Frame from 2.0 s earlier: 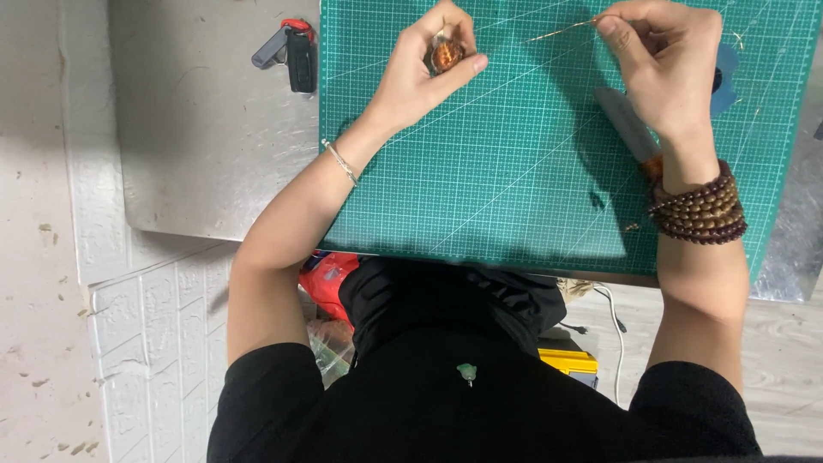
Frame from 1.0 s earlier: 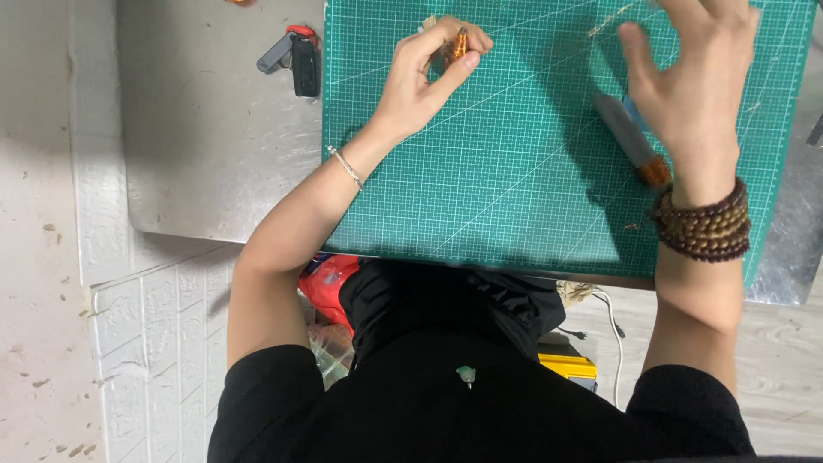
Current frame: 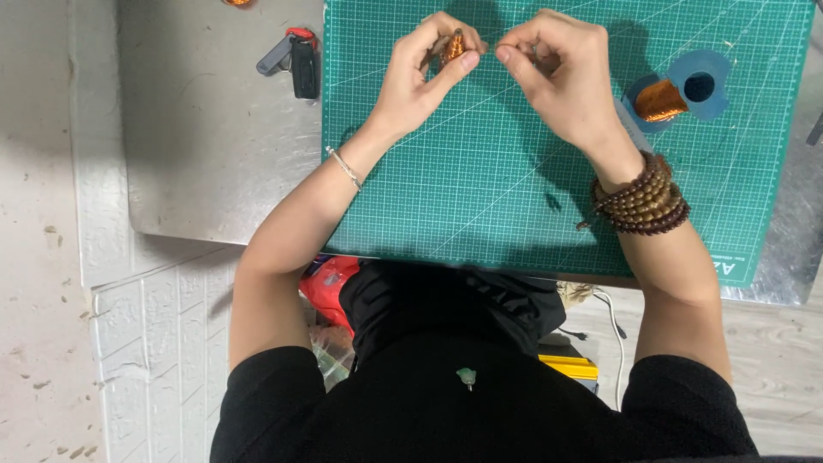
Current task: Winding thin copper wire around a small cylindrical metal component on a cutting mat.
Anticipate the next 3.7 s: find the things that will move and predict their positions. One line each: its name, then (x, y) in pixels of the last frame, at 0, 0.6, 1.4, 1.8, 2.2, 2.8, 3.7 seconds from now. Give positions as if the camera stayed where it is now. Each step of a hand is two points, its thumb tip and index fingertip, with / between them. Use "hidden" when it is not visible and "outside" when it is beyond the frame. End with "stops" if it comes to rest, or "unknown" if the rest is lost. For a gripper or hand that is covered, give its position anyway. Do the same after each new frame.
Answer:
thin copper wire strand: (492, 48) (512, 31) (538, 22) (533, 19) (510, 30) (474, 48) (489, 32)
left hand: (475, 54)/(474, 53) (474, 48)/(469, 44) (476, 56)/(470, 49) (470, 53)/(468, 45) (468, 50)/(468, 47) (466, 51)/(464, 54) (459, 46)/(465, 39)
right hand: (496, 45)/(501, 55) (533, 21)/(542, 41) outside/(639, 40) outside/(628, 6) (513, 47)/outside (476, 51)/(479, 50) (502, 22)/(507, 30)

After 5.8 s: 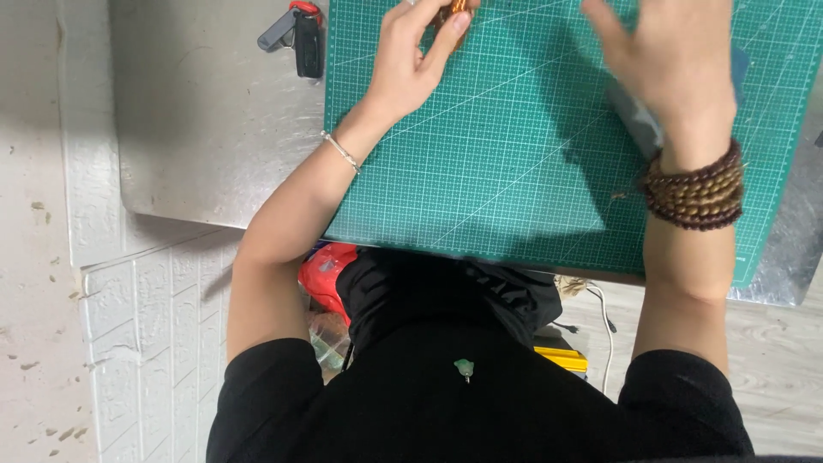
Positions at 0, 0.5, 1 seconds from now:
left hand: (463, 14)/(478, 11) (479, 25)/(477, 21) (474, 28)/(475, 26)

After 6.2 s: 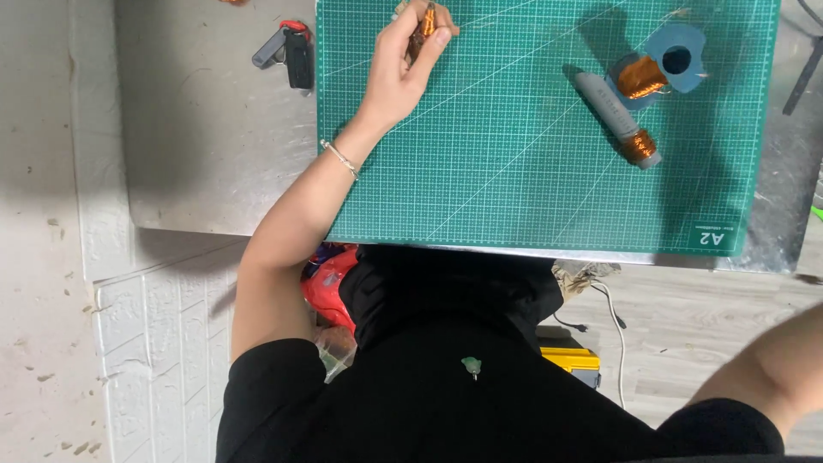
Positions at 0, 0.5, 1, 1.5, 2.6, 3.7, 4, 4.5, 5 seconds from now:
copper-wrapped cylindrical component: (424, 28) (421, 42) (413, 25) (443, 40) (500, 38) (491, 58) (475, 54) (459, 60) (455, 49)
thin copper wire strand: (476, 26) (458, 23) (442, 21) (503, 14) (606, 29) (625, 20) (620, 16) (633, 11) (632, 2)
left hand: (445, 31)/(449, 34) (444, 37)/(442, 49) (434, 32)/(439, 32) (487, 51)/(480, 4) (554, 87)/outside (539, 98)/(512, 5) (535, 98)/outside (524, 90)/outside (508, 80)/outside
right hand: (759, 75)/(744, 67) (450, 29)/(445, 0) (442, 21)/(440, 31) (522, 1)/(523, 22) (670, 2)/(669, 9) outside (719, 2)/outside (736, 5)/outside outside

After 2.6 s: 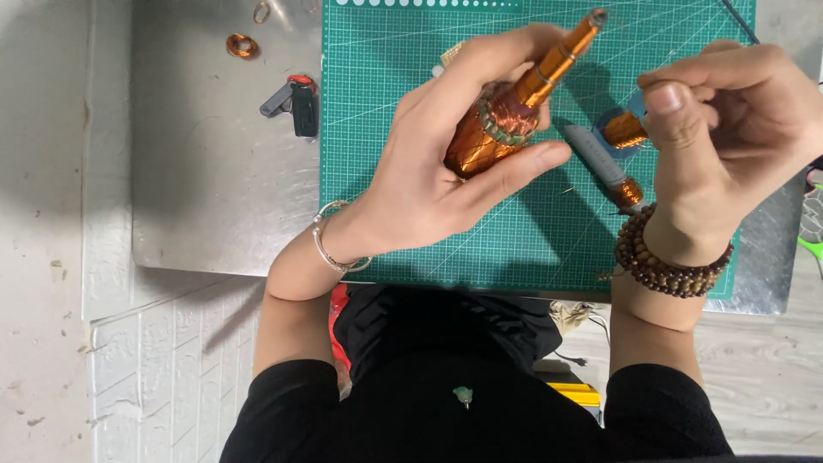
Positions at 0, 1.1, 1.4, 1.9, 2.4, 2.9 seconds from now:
copper-wrapped cylindrical component: (512, 113) (503, 129) (489, 125) (475, 133) (472, 123) (471, 118)
thin copper wire strand: (604, 95) (619, 82) (615, 79) (627, 74) (625, 65) (637, 58)
left hand: (562, 155)/(547, 58) (548, 164)/(524, 86) (543, 163)/(504, 70) (534, 157)/(490, 68) (519, 150)/(484, 67) (514, 154)/(484, 67)
right hand: (663, 77)/(661, 80) (707, 69)/(683, 62) (706, 73)/(685, 61) (721, 75)/(698, 62) (731, 65)/(706, 48) (754, 63)/(730, 50)

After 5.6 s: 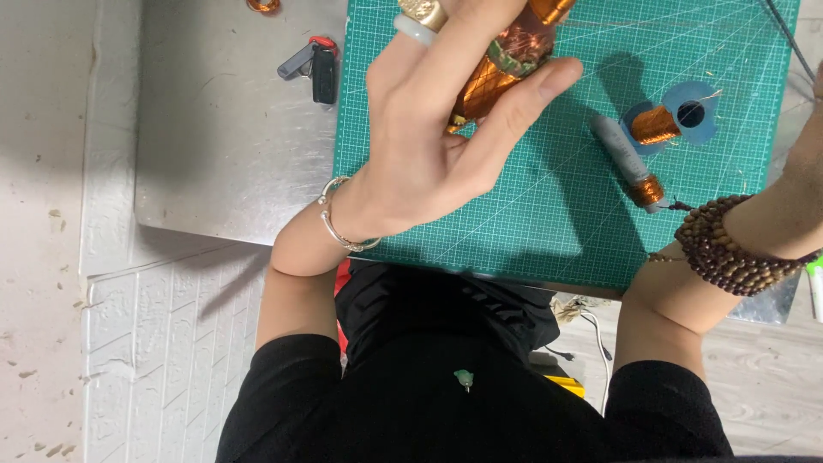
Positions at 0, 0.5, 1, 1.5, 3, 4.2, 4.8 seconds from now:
copper-wrapped cylindrical component: (512, 54) (570, 45) (561, 48) (567, 53) (559, 60) (533, 90) (535, 91)
thin copper wire strand: hidden (628, 66) (596, 53) (637, 87) (627, 122) (536, 109) hidden
left hand: (563, 63)/outside (581, 38)/outside (580, 43)/(592, 1) (565, 44)/(592, 7) (545, 29)/(576, 10) (543, 90)/(535, 90) (568, 107)/(542, 96)

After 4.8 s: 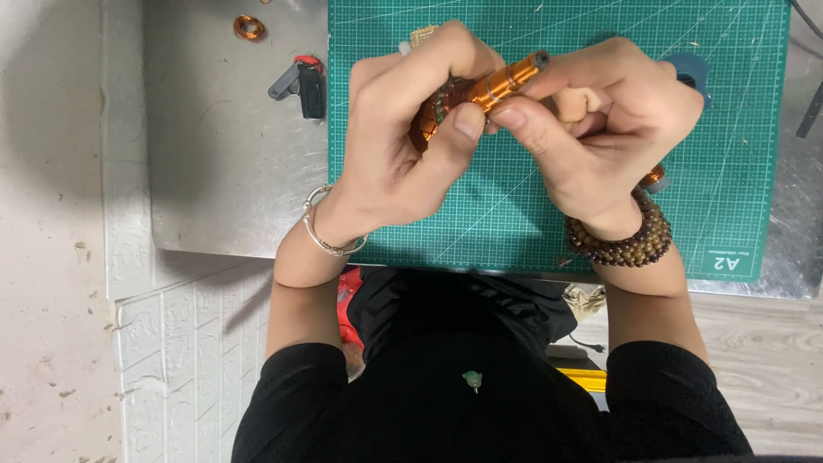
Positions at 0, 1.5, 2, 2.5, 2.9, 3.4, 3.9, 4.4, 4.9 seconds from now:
copper-wrapped cylindrical component: (465, 100) (512, 69) (508, 56) (501, 70) (504, 75) (495, 59) (488, 64) (505, 70) (520, 87)
thin copper wire strand: hidden hidden (536, 52) hidden hidden hidden (516, 68) hidden hidden
left hand: (483, 116)/(484, 101) (527, 105)/(535, 40) (495, 72)/(511, 17) (508, 88)/(519, 34) (520, 118)/(510, 42) (520, 92)/(531, 3) (521, 95)/(510, 19) (504, 100)/(531, 23) (506, 103)/(552, 48)
right hand: (505, 102)/(527, 89) (557, 55)/(567, 41) (546, 51)/(554, 45) (545, 55)/(551, 53) (550, 56)/(555, 48) (540, 45)/(545, 42) (532, 61)/(533, 53) (548, 66)/(552, 60) (558, 90)/(562, 74)

